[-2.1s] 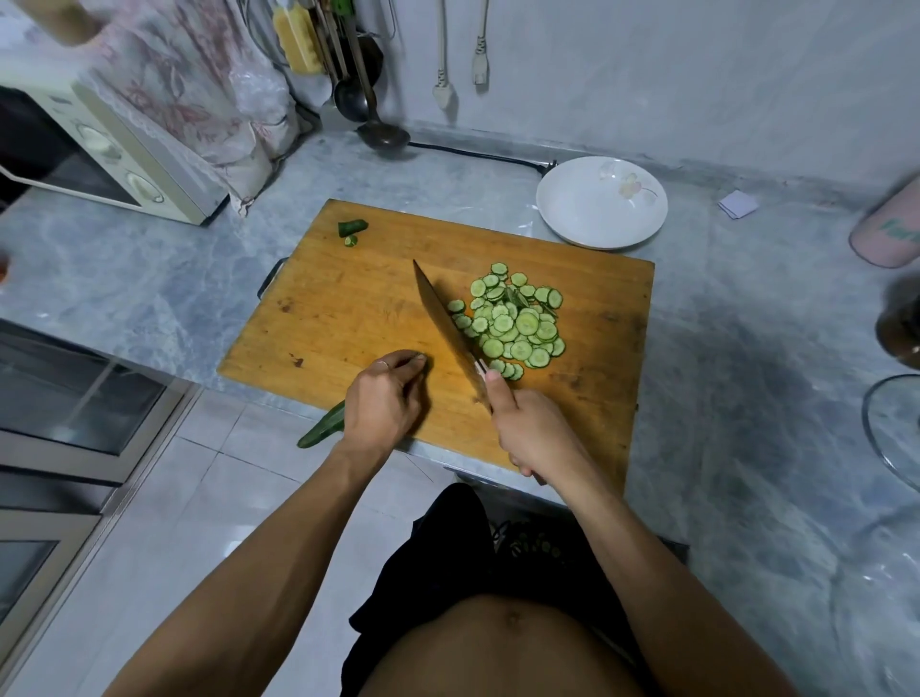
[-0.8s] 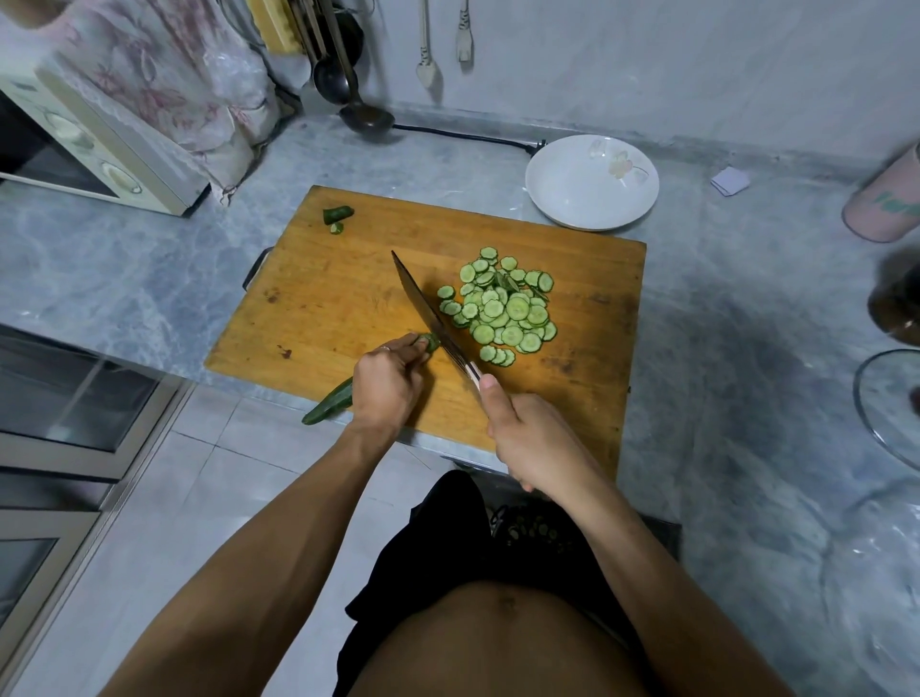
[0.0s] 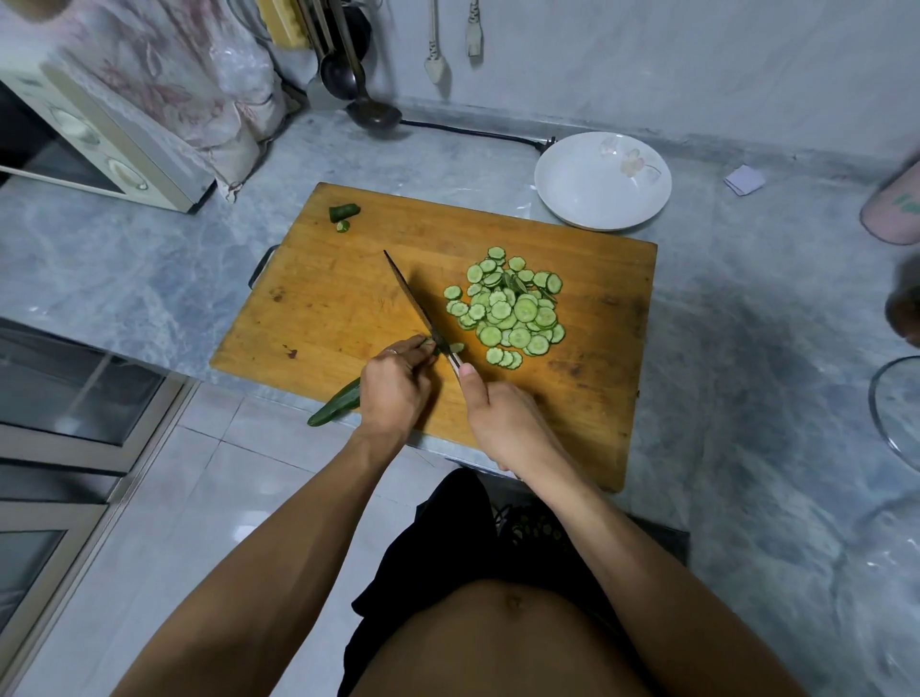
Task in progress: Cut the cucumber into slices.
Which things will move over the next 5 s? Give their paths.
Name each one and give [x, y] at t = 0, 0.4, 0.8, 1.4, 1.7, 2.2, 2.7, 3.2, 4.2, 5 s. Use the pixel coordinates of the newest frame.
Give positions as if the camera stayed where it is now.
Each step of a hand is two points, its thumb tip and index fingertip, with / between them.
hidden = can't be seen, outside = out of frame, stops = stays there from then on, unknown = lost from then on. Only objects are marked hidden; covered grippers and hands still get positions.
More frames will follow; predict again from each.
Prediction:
kitchen cleaver: [433, 328] [452, 321] [441, 339] [428, 331] [449, 323] [438, 333] [434, 341] [460, 328] [479, 358] [495, 349]
long green cucumber: [372, 384] [373, 380] [372, 383] [370, 383] [370, 384] [372, 383] [373, 387] [370, 385] hidden [397, 375]
pile of cucumber slices: [507, 306] [507, 306] [507, 306] [507, 306] [507, 306] [507, 306] [507, 306] [507, 306] [521, 305] [525, 296]
left hand: [420, 370]/[430, 350] [422, 365]/[428, 349] [419, 366]/[426, 349] [417, 367]/[426, 349] [423, 362]/[428, 345] [424, 362]/[424, 349] [420, 366]/[425, 350] [418, 363]/[423, 349] [492, 336]/[493, 322] [500, 303]/[499, 284]
right hand: [464, 357]/[475, 420] [489, 353]/[501, 424] [482, 375]/[499, 446] [464, 359]/[470, 427] [481, 351]/[488, 425] [480, 368]/[491, 442] [469, 369]/[483, 442] [494, 358]/[499, 430] [500, 391]/[548, 400] [516, 387]/[560, 389]

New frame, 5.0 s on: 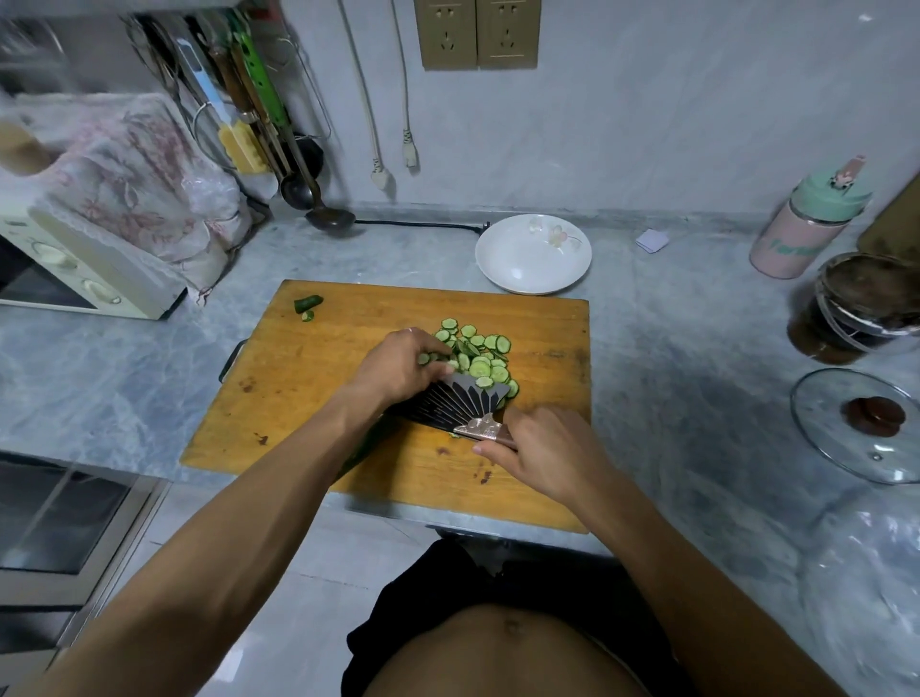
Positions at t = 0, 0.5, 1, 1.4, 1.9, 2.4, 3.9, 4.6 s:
kitchen cleaver: [450, 408] [466, 402] [468, 397] [436, 369] [413, 415] [429, 398] [393, 404] [410, 401]
long green cucumber: [362, 444] [354, 450] [346, 456] [340, 460] [324, 469] [343, 459] stops
left hand: [453, 367]/[451, 350] [494, 372]/[489, 354] [419, 348]/[425, 339] [386, 436]/[380, 414] [367, 438]/[359, 419] [386, 440]/[387, 423] [385, 428]/[389, 417] [389, 431]/[390, 420]
right hand: [472, 441]/[514, 437] [486, 431]/[524, 424] [489, 436]/[527, 431] [473, 407]/[507, 454] [451, 428]/[457, 479] [462, 416]/[478, 473] [425, 430]/[440, 483] [442, 423]/[455, 477]

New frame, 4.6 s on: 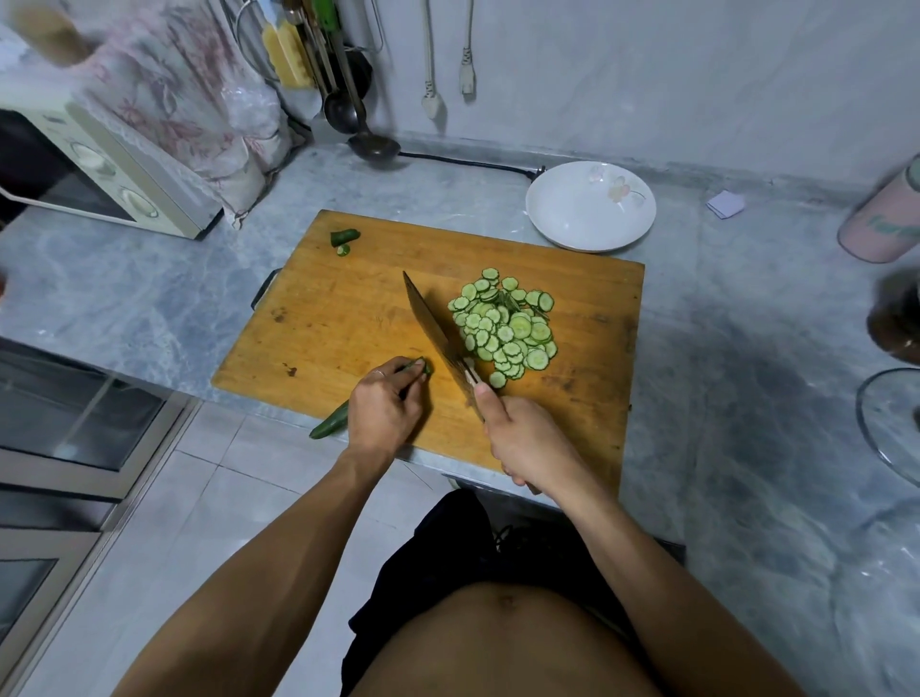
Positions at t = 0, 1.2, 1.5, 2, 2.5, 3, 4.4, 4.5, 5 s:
kitchen cleaver: [447, 349] [422, 351] [448, 341] [429, 360] [423, 358] [440, 348] [431, 356] [440, 353] [423, 362]
right hand: [478, 377]/[485, 433] [450, 378]/[457, 436] [476, 373]/[478, 434] [466, 398]/[477, 457] [454, 391]/[465, 448] [468, 377]/[473, 436] [463, 380]/[471, 444] [468, 381]/[475, 446] [460, 399]/[476, 458]

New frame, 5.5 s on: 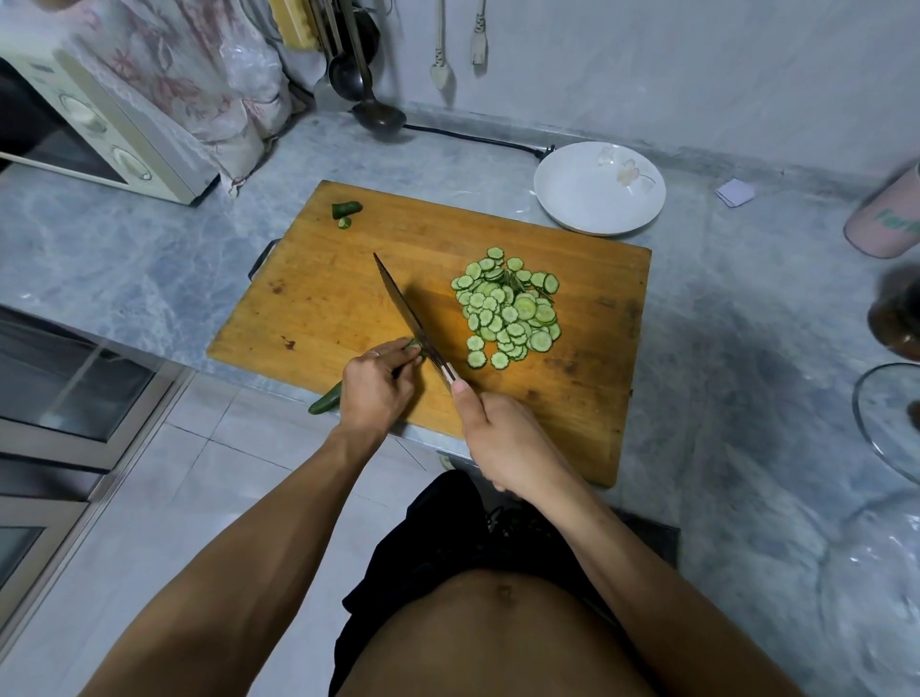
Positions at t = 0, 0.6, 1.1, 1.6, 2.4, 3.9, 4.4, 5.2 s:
kitchen cleaver: [421, 336] [456, 321] [425, 338] [419, 340] [450, 329] [440, 326] [439, 333] [428, 332]
right hand: [456, 375]/[469, 433] [481, 353]/[485, 419] [458, 372]/[469, 432] [454, 378]/[467, 431] [479, 357]/[482, 415] [467, 355]/[474, 417] [474, 367]/[487, 429] [458, 366]/[469, 425]

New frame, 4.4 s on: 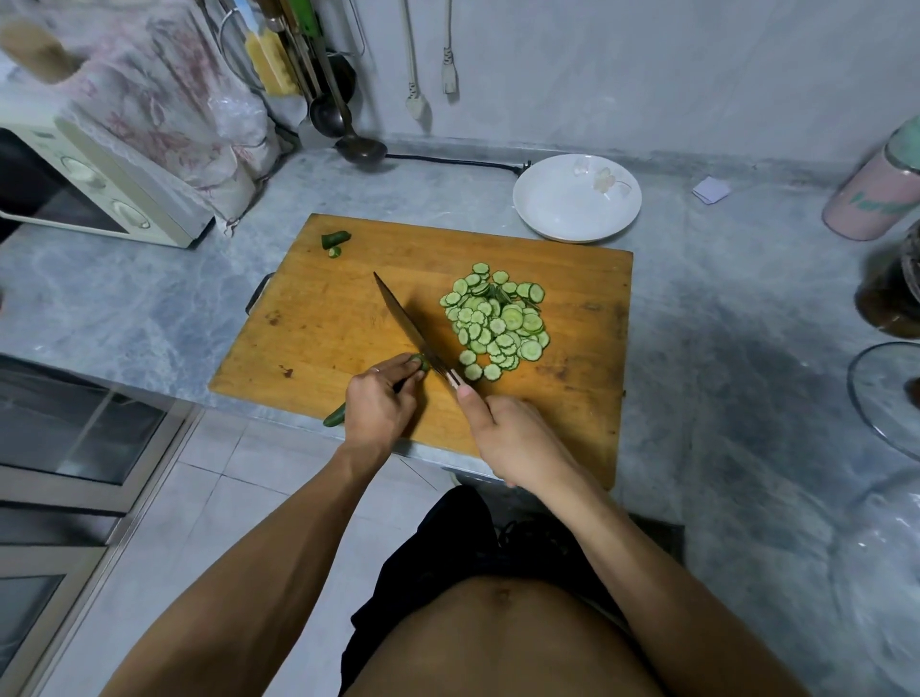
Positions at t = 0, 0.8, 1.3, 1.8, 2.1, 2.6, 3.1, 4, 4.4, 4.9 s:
kitchen cleaver: [424, 349] [413, 349] [449, 332] [418, 346] [416, 350] [424, 345] [437, 338] [413, 350] [450, 332] [422, 349]
right hand: [460, 379]/[478, 439] [444, 379]/[460, 436] [480, 360]/[486, 420] [454, 379]/[469, 439] [452, 385]/[471, 445] [454, 369]/[467, 428] [470, 369]/[482, 430] [445, 375]/[458, 437] [478, 359]/[487, 422] [459, 380]/[476, 443]

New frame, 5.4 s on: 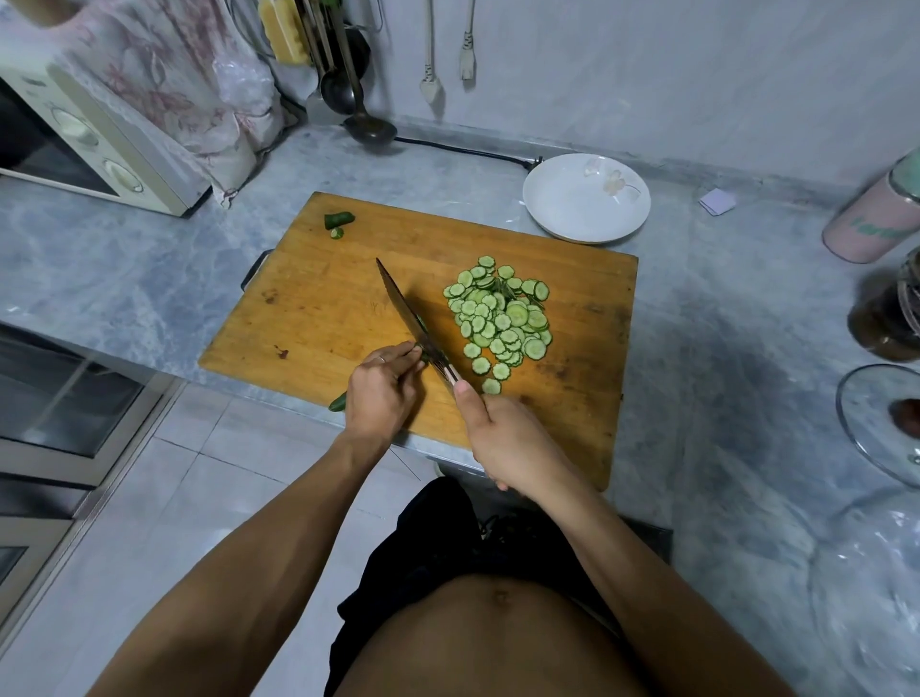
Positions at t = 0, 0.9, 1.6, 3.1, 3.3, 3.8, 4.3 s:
kitchen cleaver: [425, 339] [437, 341] [423, 337] [424, 341] [412, 342] [462, 329] [425, 342]
right hand: [460, 376]/[473, 436] [471, 372]/[483, 433] [456, 368]/[471, 427] [462, 375]/[475, 434] [446, 371]/[462, 430] [489, 359]/[490, 417] [461, 377]/[472, 436]

